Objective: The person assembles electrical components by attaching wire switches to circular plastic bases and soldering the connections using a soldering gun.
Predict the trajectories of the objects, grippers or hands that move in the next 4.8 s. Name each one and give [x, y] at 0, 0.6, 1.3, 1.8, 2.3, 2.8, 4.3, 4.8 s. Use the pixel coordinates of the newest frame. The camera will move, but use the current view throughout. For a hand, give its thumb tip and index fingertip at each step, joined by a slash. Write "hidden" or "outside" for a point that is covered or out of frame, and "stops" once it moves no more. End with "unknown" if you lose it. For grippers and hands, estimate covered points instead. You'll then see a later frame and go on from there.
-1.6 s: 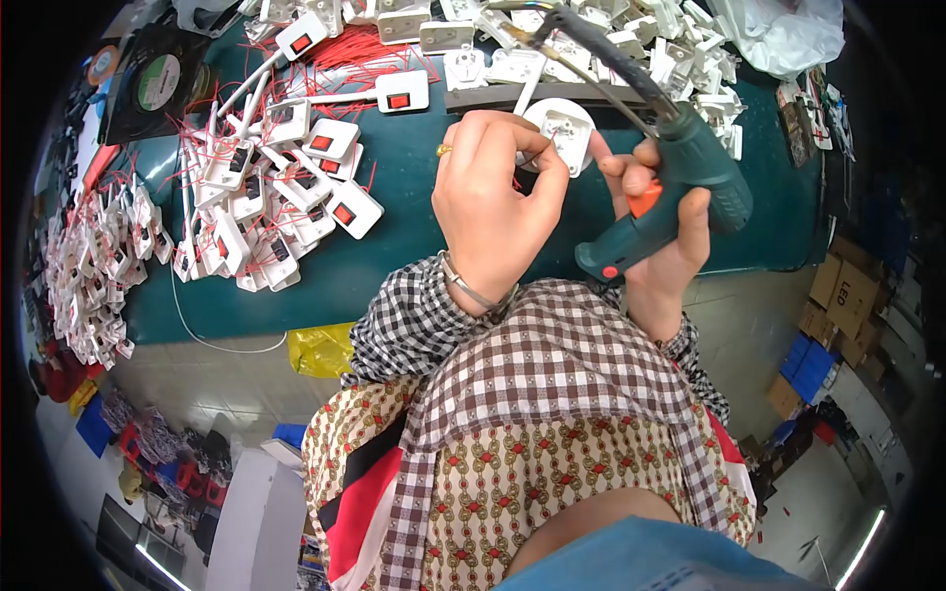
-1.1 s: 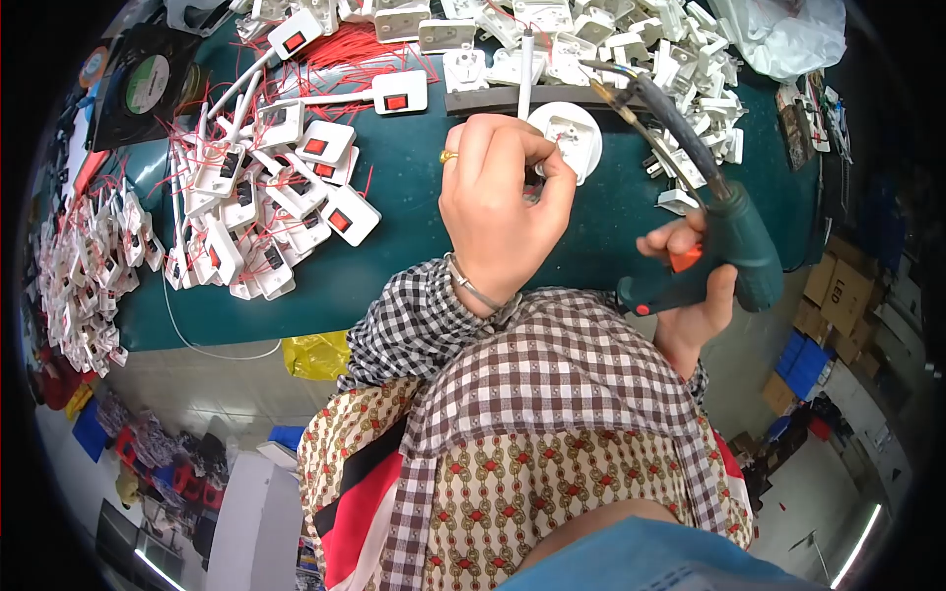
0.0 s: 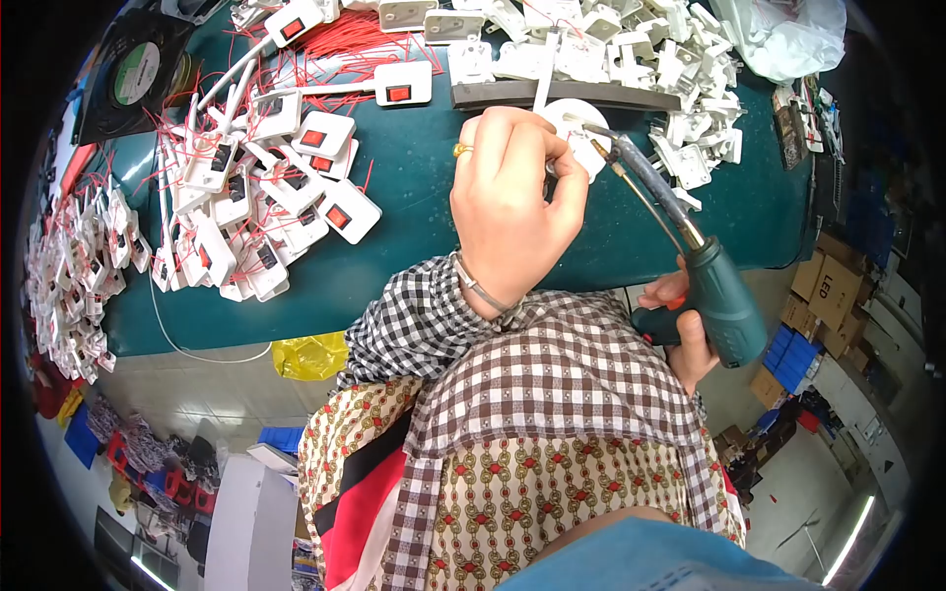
green soldering gun: [715, 284] [736, 216] [712, 290] [710, 288] [703, 283] [706, 287] [702, 286] [699, 284]
right hand: [688, 315]/[684, 252] [702, 259]/[683, 219] [685, 320]/[680, 258] [672, 318]/[675, 252] [659, 314]/[658, 274] [661, 307]/[672, 251] [656, 310]/[669, 252] [648, 307]/[666, 252]

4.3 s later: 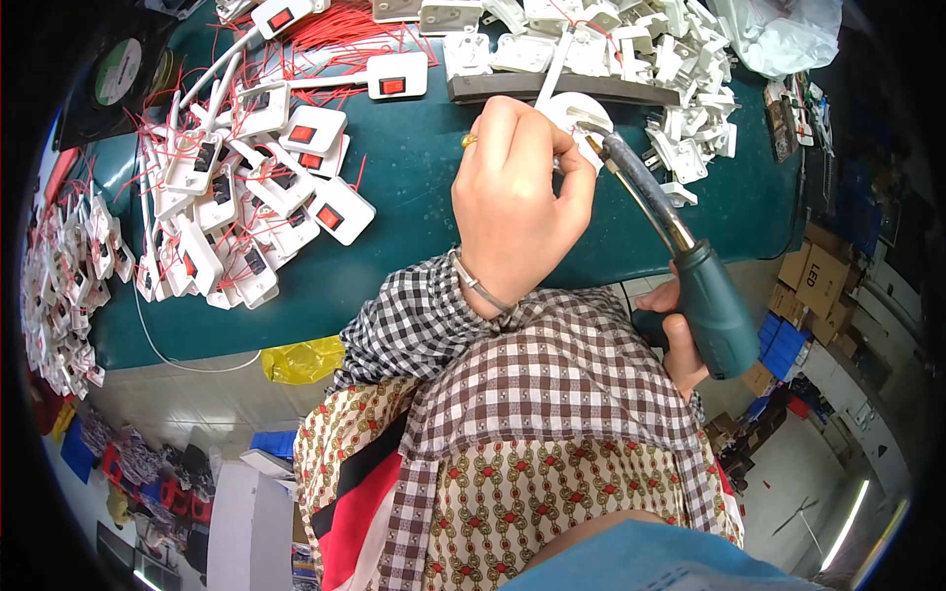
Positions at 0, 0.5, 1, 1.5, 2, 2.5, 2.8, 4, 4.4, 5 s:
green soldering gun: [709, 293] [706, 290] [703, 294] [716, 298] [751, 244] [730, 180] [720, 160] [717, 139] stops
white switch with stem and red wires: hidden [557, 173] [557, 172] [558, 171] [518, 184] [528, 186] [531, 188] [518, 203] [505, 202] [513, 198]
right hand: [665, 318]/[675, 256] [656, 315]/[672, 256] [653, 316]/[674, 261] [673, 323]/[682, 259] [760, 280]/[708, 216] [756, 212]/[689, 160] [747, 194]/[676, 145] [739, 171]/[672, 121] [743, 177]/[669, 120] [742, 185]/[664, 121]

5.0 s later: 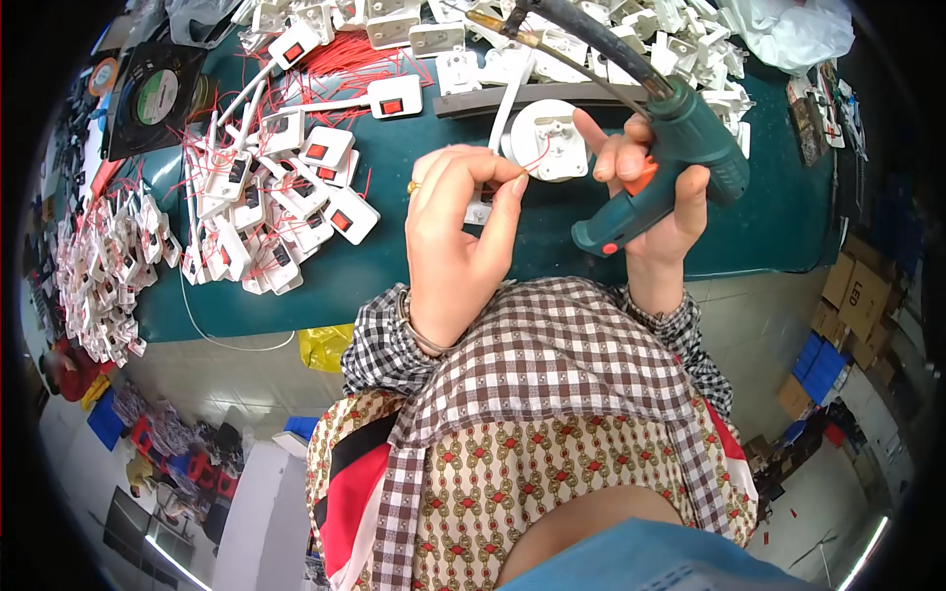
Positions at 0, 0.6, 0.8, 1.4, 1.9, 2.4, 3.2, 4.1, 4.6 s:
green soldering gun: [689, 139] [741, 205] [734, 274] [701, 293] [698, 296] stops
white switch with stem and red wires: [480, 204] [528, 170] [523, 171] [527, 171] stops
left hand: [515, 183]/[510, 177] [544, 149]/[537, 143] stops
right hand: [717, 180]/[627, 120] [744, 268]/[688, 181] [710, 319]/[693, 233] [658, 318]/[658, 279] [632, 326]/[663, 278] [635, 323]/[668, 275] [634, 326]/[675, 271] [625, 324]/[663, 281] [625, 323]/[661, 282]

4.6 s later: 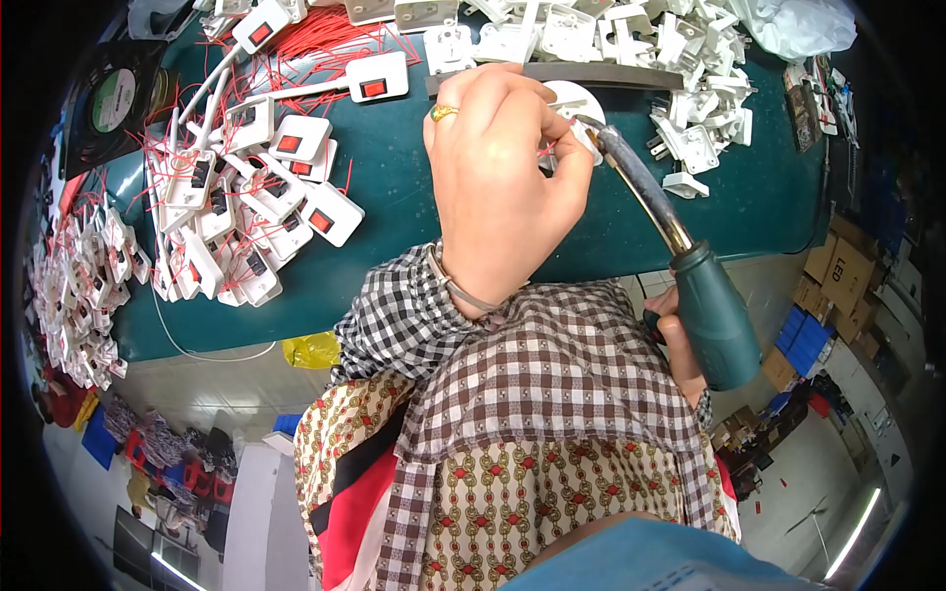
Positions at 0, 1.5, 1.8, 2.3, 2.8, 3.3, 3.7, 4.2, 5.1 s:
green soldering gun: [708, 295] [720, 297] [723, 296] [779, 260] [789, 221] [788, 216] [790, 215] [787, 222] [798, 219]
white switch with stem and red wires: [547, 160] [547, 159] [546, 155] [537, 162] [505, 166] [517, 187] [342, 250] [71, 294] hidden
white plastic plug base: [579, 126] [579, 126] [579, 126] [579, 126] [560, 134] [564, 141] [253, 189] hidden hidden
left hand: [552, 137]/[551, 133] [555, 135]/[550, 133] [556, 136]/[551, 134] [552, 142]/[549, 119] [561, 178]/[538, 97] [581, 185]/[550, 106] [210, 294]/[285, 144] [96, 279]/[71, 278] outside
right hand: [637, 320]/[672, 276] [669, 320]/[690, 258] [679, 323]/[691, 256] [781, 294]/[742, 233] [796, 239]/[776, 202] [795, 237]/[779, 204] [795, 234]/[779, 201] [796, 235]/[777, 202] [805, 236]/[787, 203]

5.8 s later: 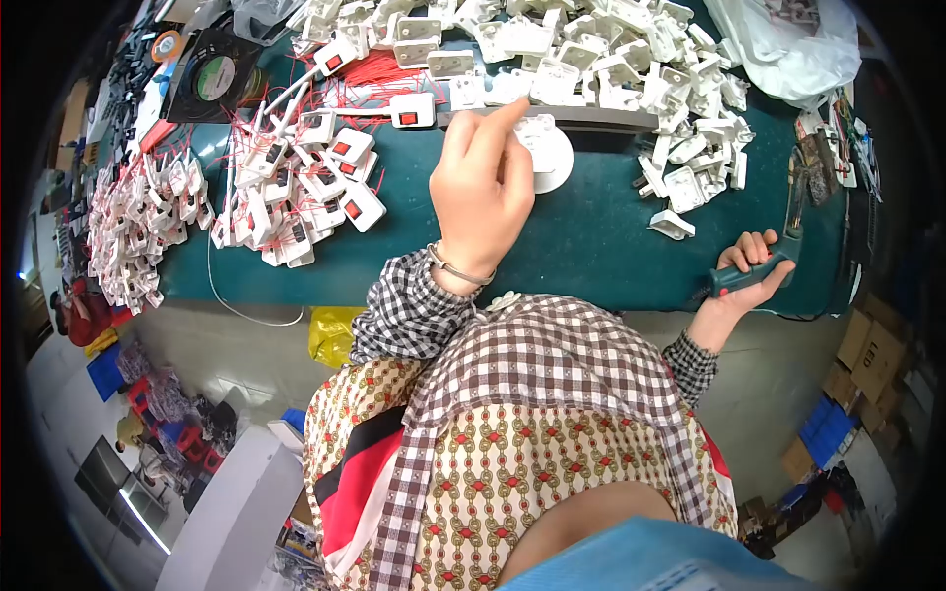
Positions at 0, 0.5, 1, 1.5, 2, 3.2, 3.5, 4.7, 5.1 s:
green soldering gun: [782, 260] [784, 257] [784, 254] [783, 258] [785, 251] [785, 258] [784, 259] [681, 163] [677, 174]
white plastic plug base: [538, 143] [551, 158] [548, 165] [546, 157] [546, 157] [546, 157] [546, 157] [573, 164] [578, 165]
white switch with stem and red wires: [334, 58] [334, 58] [334, 58] [334, 58] [336, 58] [507, 152] [508, 153] [513, 194] [530, 202]
left hand: [508, 138]/[523, 111] [544, 156]/[561, 121] [550, 196]/[567, 126] [369, 162]/[338, 128] [301, 84]/[282, 69] [468, 167]/[475, 144] [489, 136]/[452, 110] [542, 160]/[534, 159] [548, 165]/[540, 167]
right hand: [793, 270]/[772, 238] [794, 273]/[773, 240] [794, 273]/[774, 240] [791, 274]/[772, 239] [792, 269]/[772, 236] [794, 273]/[774, 242] [793, 274]/[773, 242] [709, 198]/[641, 157] [704, 215]/[637, 173]

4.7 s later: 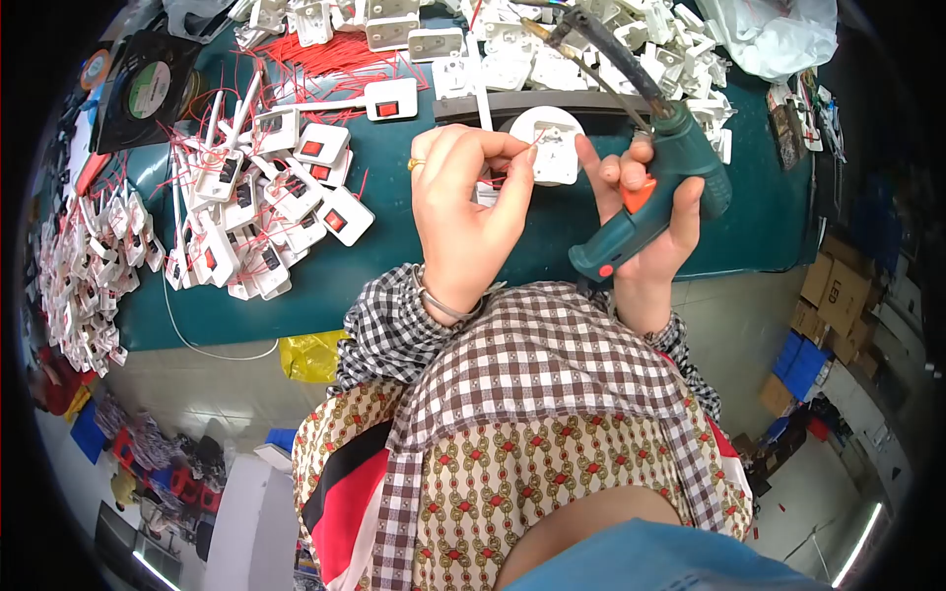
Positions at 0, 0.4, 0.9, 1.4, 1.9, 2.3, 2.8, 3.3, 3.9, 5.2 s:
green soldering gun: [681, 154] [679, 167] [698, 174] [722, 278] [695, 289] [691, 285] [697, 292] [690, 288] [691, 288] [692, 298]
white switch with stem and red wires: [486, 189] [505, 195] [518, 193] [522, 196] [529, 191] [532, 191] stops
left hand: [527, 155]/[519, 154] [533, 159]/[527, 163] [536, 158]/[533, 164] [535, 158]/[534, 165] [542, 167]/[532, 170] [540, 166]/[534, 169] [536, 158]/[534, 166] [536, 159]/[534, 167] [542, 167]/[532, 170] [542, 168]/[532, 168]
right hand: [711, 190]/[636, 147] [710, 210]/[634, 164] [723, 220]/[651, 163] [700, 315]/[680, 244] [655, 316]/[661, 256] [651, 310]/[662, 253] [650, 317]/[661, 259] [643, 311]/[659, 257] [642, 315]/[660, 258] [639, 320]/[664, 263]

